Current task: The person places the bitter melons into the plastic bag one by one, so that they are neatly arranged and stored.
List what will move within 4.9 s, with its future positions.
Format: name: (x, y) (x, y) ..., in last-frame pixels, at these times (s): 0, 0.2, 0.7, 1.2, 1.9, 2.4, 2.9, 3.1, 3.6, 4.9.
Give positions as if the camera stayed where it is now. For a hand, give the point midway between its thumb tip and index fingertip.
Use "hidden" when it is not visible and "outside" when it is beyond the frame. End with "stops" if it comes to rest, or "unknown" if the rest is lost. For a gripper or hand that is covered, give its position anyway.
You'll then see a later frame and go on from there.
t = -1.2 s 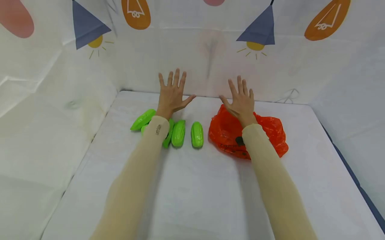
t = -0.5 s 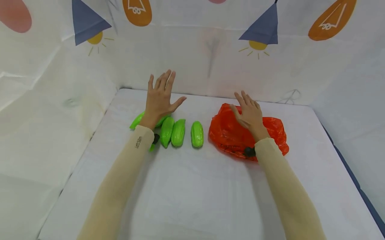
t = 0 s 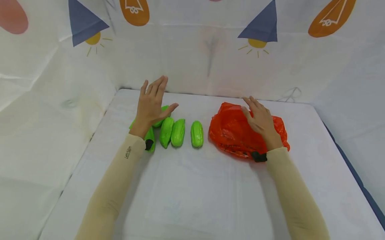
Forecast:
green bitter melon: (150, 139) (150, 139) (150, 139) (150, 139) (150, 139) (150, 139) (147, 137) (146, 137) (147, 135) (163, 122)
left hand: (173, 90) (171, 95) (161, 112) (158, 119) (153, 125) (152, 129) (148, 135) (149, 137) (151, 136) (164, 124)
right hand: (245, 102) (250, 107) (267, 116) (274, 119) (276, 120) unknown

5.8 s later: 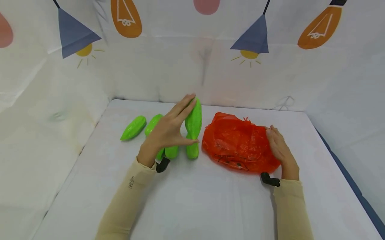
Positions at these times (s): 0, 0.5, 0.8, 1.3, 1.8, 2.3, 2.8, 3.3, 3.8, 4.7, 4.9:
green bitter melon: (193, 119) (205, 120) (211, 122) (221, 132) (223, 137) (226, 137) (228, 139) (226, 138) stops
left hand: (197, 123) (210, 124) (215, 126) (226, 135) (227, 139) (230, 137) (233, 139) (229, 139) (227, 133) (202, 146) (201, 148)

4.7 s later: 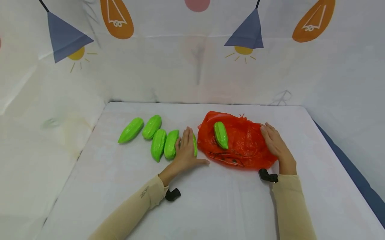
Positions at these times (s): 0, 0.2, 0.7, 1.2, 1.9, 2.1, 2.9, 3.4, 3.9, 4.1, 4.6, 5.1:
green bitter melon: (192, 145) (192, 145) (189, 144) (176, 130) (151, 118) (162, 120) (177, 129) (190, 136) (216, 150) (224, 157) (232, 165) (242, 159)
left hand: (200, 145) (199, 147) (192, 145) (181, 132) (157, 120) (167, 122) (185, 134) (197, 140) (219, 153) (228, 160) (236, 168) (248, 161)

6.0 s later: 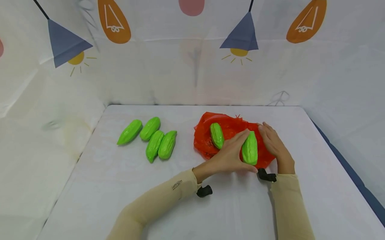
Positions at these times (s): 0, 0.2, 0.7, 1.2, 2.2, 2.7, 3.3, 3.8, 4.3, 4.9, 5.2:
green bitter melon: (250, 148) (248, 143) (249, 136) (243, 139) (240, 139) (236, 139) stops
left hand: (256, 150) (255, 145) (253, 136) (247, 140) (244, 140) (241, 141) (242, 139) (239, 132) (243, 132) (223, 117) (203, 105)

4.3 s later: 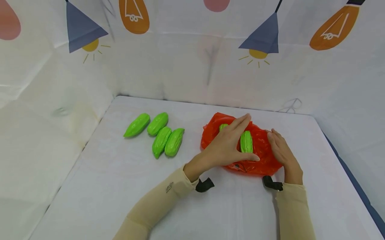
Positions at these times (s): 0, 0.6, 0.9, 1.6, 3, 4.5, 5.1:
left hand: (257, 137) (238, 120) (218, 105) (189, 91) (170, 120) (160, 120) (160, 121)

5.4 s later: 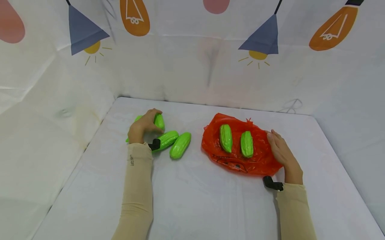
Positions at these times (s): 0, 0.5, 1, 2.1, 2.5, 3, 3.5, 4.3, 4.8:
green bitter melon: (159, 123) (165, 111) (174, 103) (204, 104) (214, 111) (228, 116) (234, 120) (240, 135) (239, 139)
left hand: (161, 122) (168, 113) (177, 107) (208, 109) (217, 114) (232, 120) (239, 125) (245, 137) (243, 142)

